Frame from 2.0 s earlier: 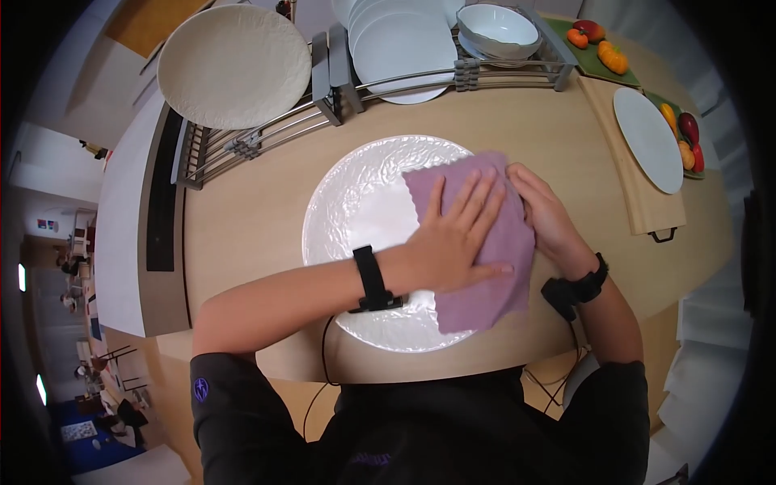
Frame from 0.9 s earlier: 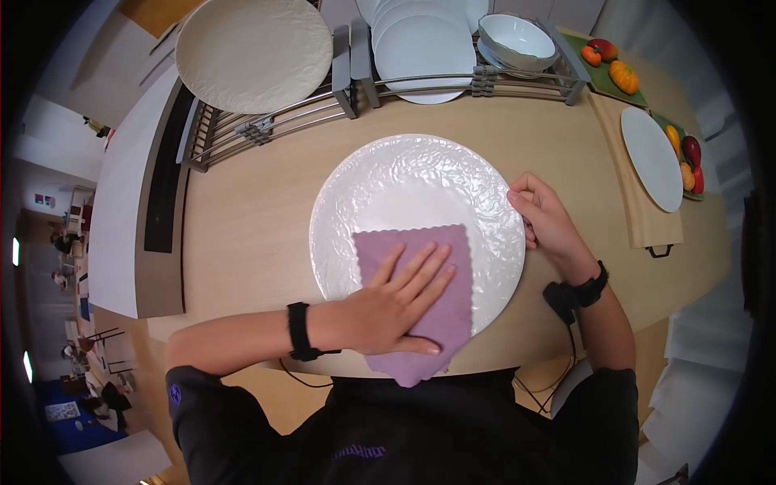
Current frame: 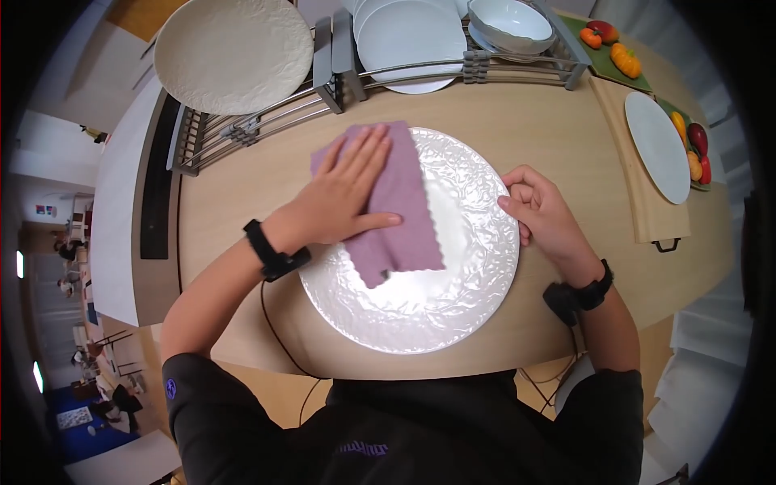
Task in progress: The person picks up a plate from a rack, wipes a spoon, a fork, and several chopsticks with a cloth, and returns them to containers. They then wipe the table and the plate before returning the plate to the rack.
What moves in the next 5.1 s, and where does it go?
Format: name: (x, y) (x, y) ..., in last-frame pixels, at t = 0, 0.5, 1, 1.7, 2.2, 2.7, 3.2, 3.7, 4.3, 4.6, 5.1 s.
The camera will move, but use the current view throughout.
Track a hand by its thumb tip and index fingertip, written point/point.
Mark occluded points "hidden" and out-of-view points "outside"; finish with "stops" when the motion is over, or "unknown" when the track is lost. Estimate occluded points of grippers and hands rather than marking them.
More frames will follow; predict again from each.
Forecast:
purple cloth: (388, 204) (369, 288) (466, 234) (471, 284) (341, 270) (425, 198) (448, 284) (323, 278) (447, 222) (429, 280) (335, 269)
large embossed white plate: (409, 240) (408, 240) (412, 241) (408, 239) (402, 238) (400, 235) stops
left hand: (396, 221)/(385, 137) (386, 335)/(384, 258) (494, 265)/(484, 174) (497, 344)/(506, 274) (352, 287)/(328, 225) (460, 205)/(448, 143) (481, 339)/(494, 277) (351, 294)/(323, 231) (486, 246)/(479, 172) (461, 332)/(471, 264) (355, 276)/(333, 213)

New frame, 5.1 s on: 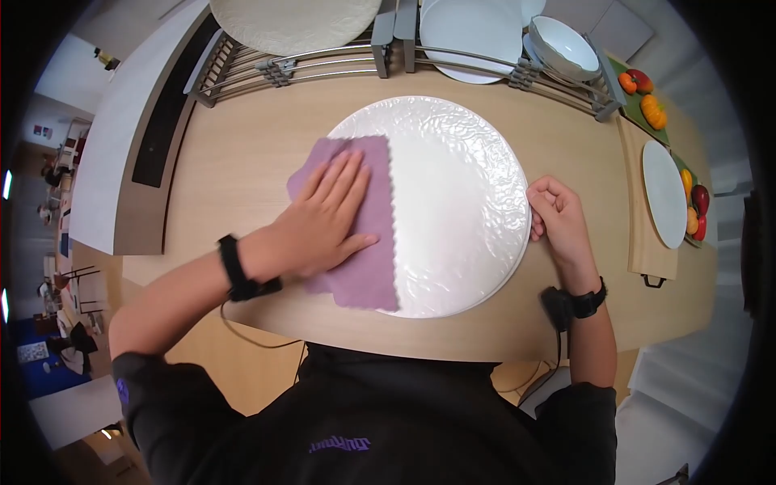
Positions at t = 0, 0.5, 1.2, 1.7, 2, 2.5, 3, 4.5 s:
purple cloth: (354, 224) (443, 220) (381, 194) (401, 231) (457, 221) (494, 210) (441, 169) (478, 236)
left hand: (373, 236)/(366, 167) (473, 255)/(496, 193) (411, 216)/(412, 146) (437, 273)/(446, 188) (488, 266)/(496, 183) (534, 258)/(532, 169) (458, 201)/(486, 138) (481, 297)/(522, 224)

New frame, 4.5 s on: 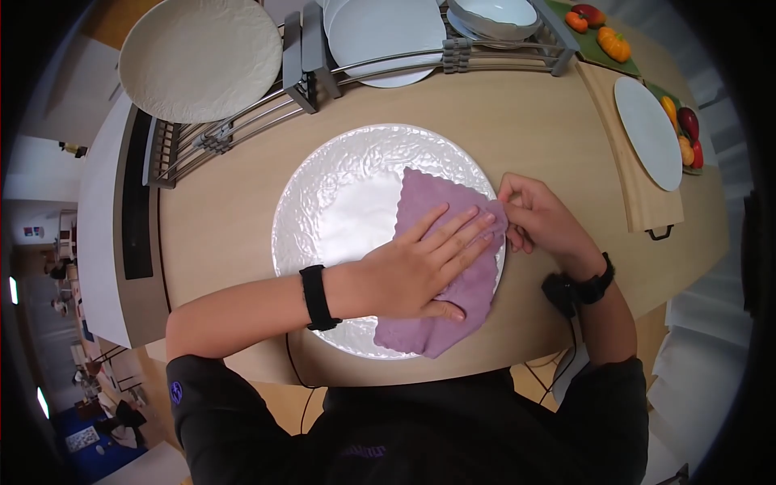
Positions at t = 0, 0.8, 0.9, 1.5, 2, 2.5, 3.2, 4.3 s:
purple cloth: (443, 261) (332, 233) (322, 257) (436, 306) (446, 218) (353, 218) (404, 320) (372, 204)
left hand: (461, 322)/(488, 234) (341, 249)/(318, 171) (333, 276)/(306, 201) (445, 367)/(476, 301) (471, 243)/(473, 163) (355, 217)/(331, 146) (411, 372)/(444, 322) (397, 215)/(388, 130)
right hand: (495, 203)/(503, 211) (496, 205)/(504, 213) (496, 205)/(505, 212) (496, 199)/(501, 212) (506, 183)/(504, 204) (491, 205)/(501, 206) (492, 200)/(497, 202) (487, 207)/(502, 208)

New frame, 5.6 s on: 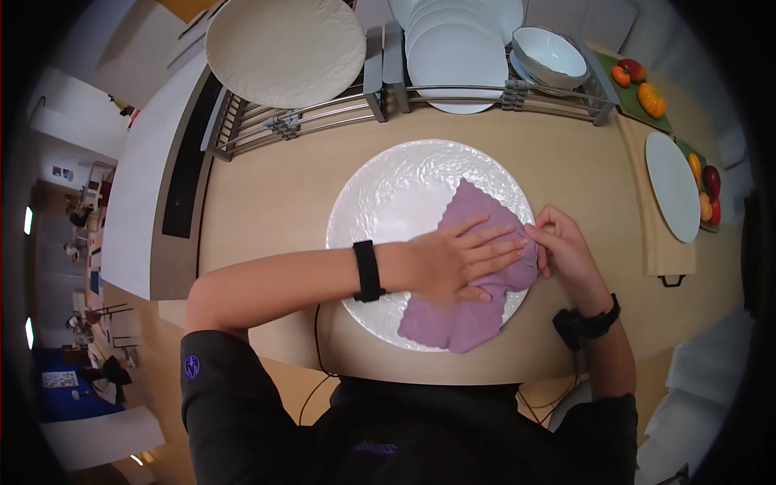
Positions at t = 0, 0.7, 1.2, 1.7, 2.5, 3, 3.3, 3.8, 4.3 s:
purple cloth: (473, 269) (344, 259) (287, 273) (254, 283) stops
large embossed white plate: (432, 245) (435, 243) (431, 241) (426, 245) (266, 56) (254, 46) (269, 47) (271, 54) (277, 49)
left hand: (485, 298)/(520, 253) (348, 266)/(346, 208) (279, 294)/(261, 260) (340, 248)/(325, 247) (178, 102)/(183, 117) (194, 85)/(194, 93) (210, 83)/(209, 88) (215, 87)/(210, 95) (219, 77)/(214, 86)
right hand: (527, 225)/(537, 230) (526, 227)/(535, 232) (523, 226)/(532, 230) (516, 231)/(531, 230) (370, 22)/(401, 17) (314, 15)/(329, 9) (331, 21)/(341, 16) (332, 33)/(343, 27) (340, 30)/(357, 21)

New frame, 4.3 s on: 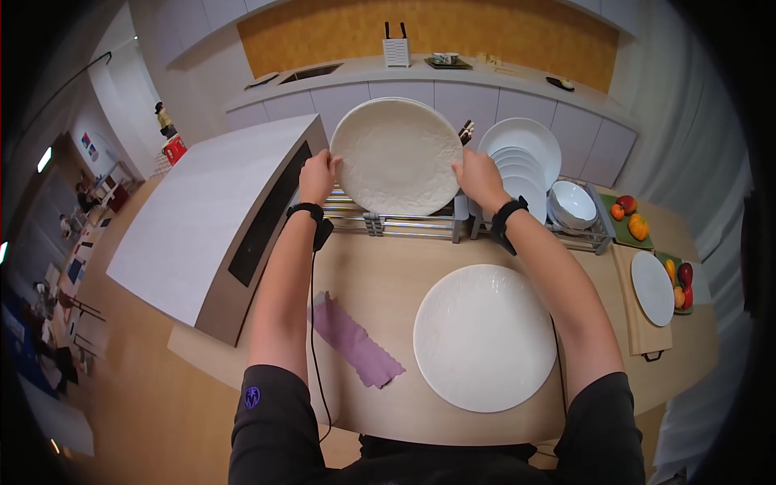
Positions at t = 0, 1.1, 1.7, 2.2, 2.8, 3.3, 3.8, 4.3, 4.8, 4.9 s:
purple cloth: (355, 342) (368, 342) (489, 405) (487, 394) (454, 350) (515, 346) (462, 296) (424, 353) (510, 360) (514, 336)
large embossed white plate: (396, 158) (391, 221) stops
left hand: (339, 157)/(329, 162) (354, 338)/(361, 329) (483, 409)/(488, 403) (470, 374)/(468, 371) (431, 301)/(424, 307) (429, 299)/(436, 302) (426, 297)/(434, 303) (428, 305)/(440, 301) stops
right hand: (455, 165)/(466, 162) (542, 344)/(543, 338) (501, 415)/(495, 389) (531, 374)/(529, 364) (454, 385)/(427, 361) (525, 370)/(523, 332) (462, 313)/(463, 269) (423, 399)/(414, 351) (510, 388)/(511, 341) (516, 361)/(518, 316)

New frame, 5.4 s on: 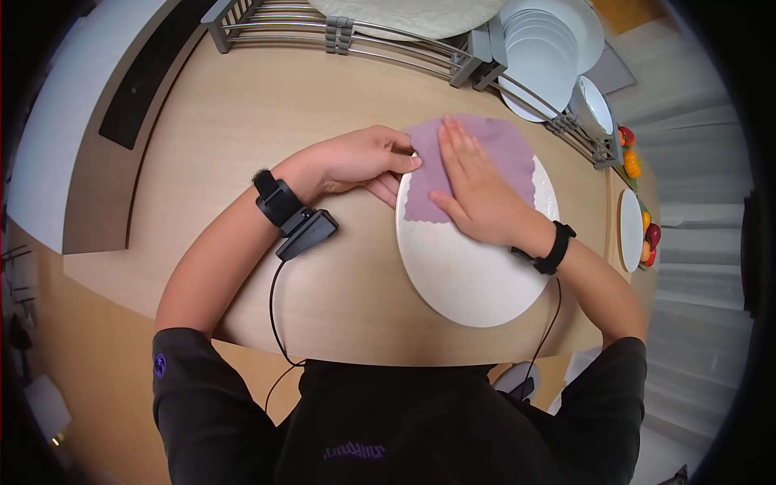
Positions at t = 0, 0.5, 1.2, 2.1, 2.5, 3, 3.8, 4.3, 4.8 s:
purple cloth: (470, 170) (446, 243) (533, 264) (468, 175) (453, 256) (523, 274) (467, 165) (504, 275) (578, 268)
left hand: (418, 164)/(428, 169) (420, 158)/(431, 167) (426, 157)/(435, 160) (421, 156)/(432, 163) (430, 171)/(433, 165) (430, 175)/(432, 168) (411, 112)/(431, 158) (427, 162)/(433, 172) (427, 163)/(429, 174)
right hand: (434, 197)/(444, 132) (428, 308)/(413, 240) (524, 290)/(533, 237) (426, 218)/(436, 141) (438, 347)/(419, 263) (516, 321)/(523, 272) (430, 216)/(427, 145) (490, 341)/(496, 275) (581, 262)/(588, 243)

